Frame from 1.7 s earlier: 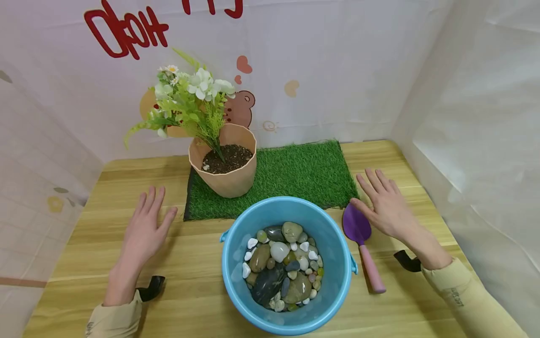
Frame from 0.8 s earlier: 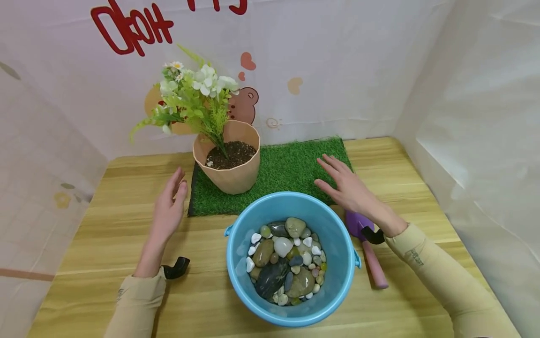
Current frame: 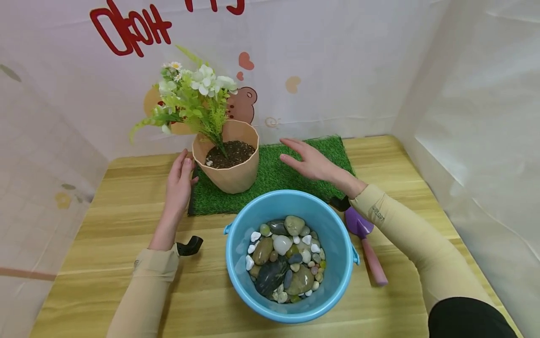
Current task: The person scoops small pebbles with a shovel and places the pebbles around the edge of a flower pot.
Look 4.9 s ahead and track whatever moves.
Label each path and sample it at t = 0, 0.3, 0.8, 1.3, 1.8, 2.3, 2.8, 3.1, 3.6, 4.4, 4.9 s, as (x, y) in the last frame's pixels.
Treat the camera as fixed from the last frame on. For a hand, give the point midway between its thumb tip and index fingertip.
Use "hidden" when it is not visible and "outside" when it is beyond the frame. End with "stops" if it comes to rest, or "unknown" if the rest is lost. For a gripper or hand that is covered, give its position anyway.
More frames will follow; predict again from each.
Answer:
peach flower pot with white flowers: (228, 157) (228, 157) (228, 157) (228, 157) (228, 156) (231, 153) (259, 144) (272, 147) (279, 151) stops
left hand: (185, 153) (189, 146) (193, 144) (194, 145) (195, 146) (199, 142) (226, 133) (240, 135) (250, 137) (249, 139) (239, 143)
right hand: (281, 147) (270, 141) (254, 130) (250, 132) (251, 132) (255, 128) (282, 120) (295, 123) (303, 129) (306, 128) (316, 129)

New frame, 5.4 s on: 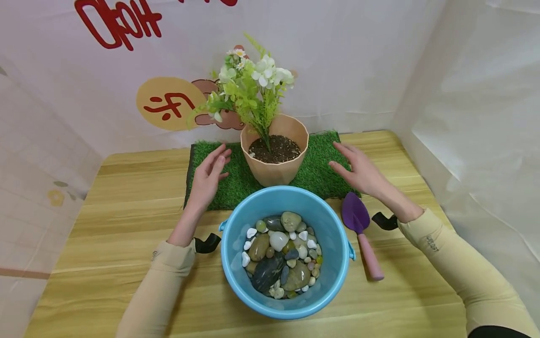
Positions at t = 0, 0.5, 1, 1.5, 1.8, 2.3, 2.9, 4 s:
purple shovel with pink handle: (359, 230) (359, 230) (359, 230) (359, 230) (358, 229) (362, 227) (361, 217) (343, 180)
left hand: (225, 149) (237, 175) (245, 189) (250, 195) stops
right hand: (334, 152) (349, 185) (359, 216) (360, 229) (363, 239) (374, 246) (375, 225) (366, 188)

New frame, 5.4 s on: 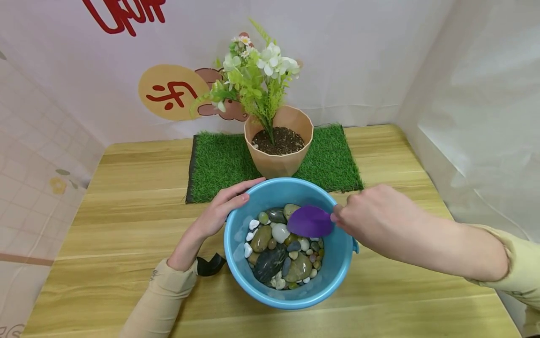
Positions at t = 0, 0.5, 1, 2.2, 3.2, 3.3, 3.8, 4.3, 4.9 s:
purple shovel with pink handle: (321, 221) (310, 227) (297, 220) (290, 235) (286, 237) (285, 237) (295, 230) (299, 221) (315, 169)
rounded pale gray pebble: (280, 232) (280, 232) (280, 232) (270, 244) (262, 243) (262, 243) (271, 236) (271, 224) (289, 167)
right hand: (350, 227) (340, 229) (323, 226) (314, 237) (310, 242) (308, 243) (314, 238) (324, 230) (341, 179)

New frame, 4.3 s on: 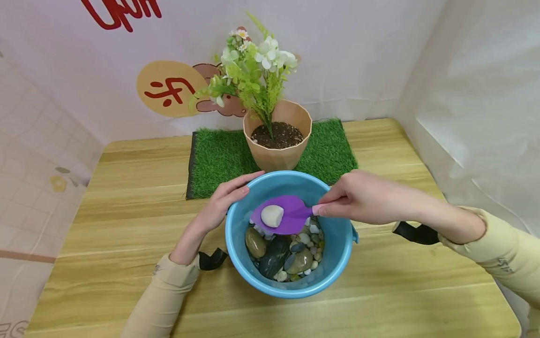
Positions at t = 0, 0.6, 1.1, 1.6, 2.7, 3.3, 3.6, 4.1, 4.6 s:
purple shovel with pink handle: (299, 213) (314, 162) (298, 136) (281, 135) (293, 133) (310, 141) (312, 168) (303, 206) (293, 221)
rounded pale gray pebble: (272, 216) (289, 159) (277, 134) (263, 134) stops
right hand: (324, 222) (340, 171) (326, 144) (303, 137) (314, 133) (334, 147) (341, 176) (331, 211) (316, 223)

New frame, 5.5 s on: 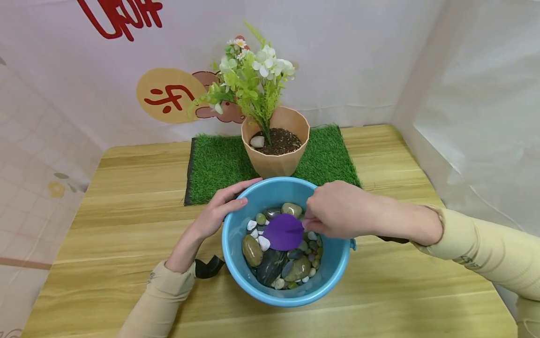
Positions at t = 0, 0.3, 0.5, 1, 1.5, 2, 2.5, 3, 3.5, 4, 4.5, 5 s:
purple shovel with pink handle: (293, 229) (287, 235) (284, 247) (285, 244) (287, 242) (302, 220) (321, 178) (320, 142) (311, 130) (307, 125) (303, 123) (302, 117)
large oval brown pebble: (251, 251) (250, 252) (250, 255) (246, 251) (245, 250) (261, 221) (280, 169) (288, 131) (281, 120) (278, 117) (278, 117) (274, 135)
small white triangular pebble: (264, 243) (266, 251) (264, 261) (262, 257) (261, 257) (277, 231) (292, 182) (295, 141) (288, 129) (284, 126) (285, 125) (291, 140)
right hand: (315, 232) (311, 237) (305, 250) (304, 248) (302, 243) (323, 223) (346, 185) (344, 151) (334, 137) (327, 131) (322, 125) (318, 119)

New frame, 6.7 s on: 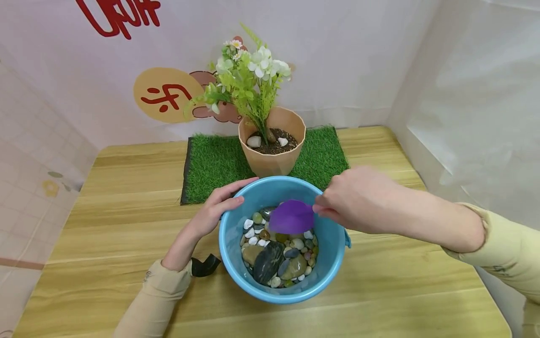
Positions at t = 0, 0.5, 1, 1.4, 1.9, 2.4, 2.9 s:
purple shovel with pink handle: (302, 214) (299, 215) (302, 224) (300, 223) (292, 225) (300, 225) (288, 206)
right hand: (329, 217) (329, 214) (328, 216) (318, 215) (318, 220) (317, 221) (314, 213)

